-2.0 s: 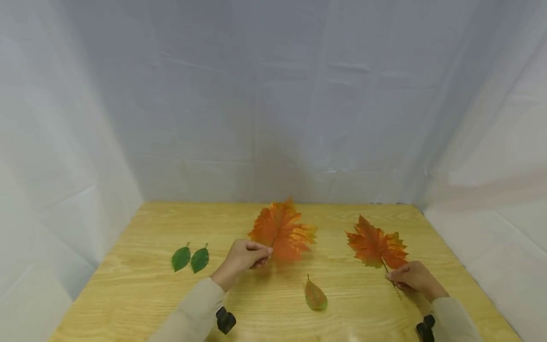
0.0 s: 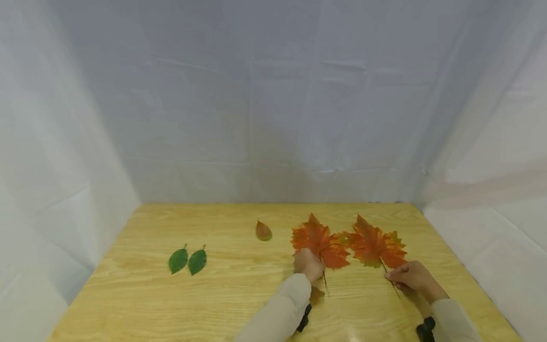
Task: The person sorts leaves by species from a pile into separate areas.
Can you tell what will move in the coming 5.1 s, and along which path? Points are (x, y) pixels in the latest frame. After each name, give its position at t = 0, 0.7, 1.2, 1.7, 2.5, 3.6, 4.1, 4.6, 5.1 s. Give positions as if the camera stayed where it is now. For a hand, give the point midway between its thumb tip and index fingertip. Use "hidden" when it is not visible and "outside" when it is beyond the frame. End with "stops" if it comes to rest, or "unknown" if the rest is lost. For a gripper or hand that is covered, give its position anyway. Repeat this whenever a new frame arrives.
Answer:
small red-brown leaf: (263, 231) (263, 231) (263, 231) (263, 231) (264, 232) (268, 234) (255, 238) (245, 268) (244, 271)
left hand: (313, 263) (314, 264) (303, 240) (247, 221) (254, 225) (255, 225) (247, 228) (238, 253) (237, 259)

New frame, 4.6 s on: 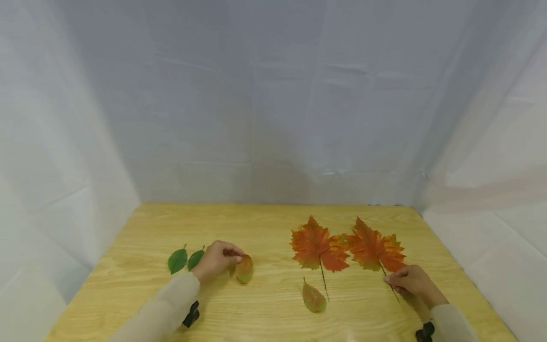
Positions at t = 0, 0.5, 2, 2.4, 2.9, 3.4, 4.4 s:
small brown-green leaf: (314, 298) (314, 298) (314, 298) (312, 298) (313, 299) (280, 269) (264, 270)
right hand: (377, 278) (377, 279) (302, 273) (298, 282) (298, 282) (271, 255) (256, 257)

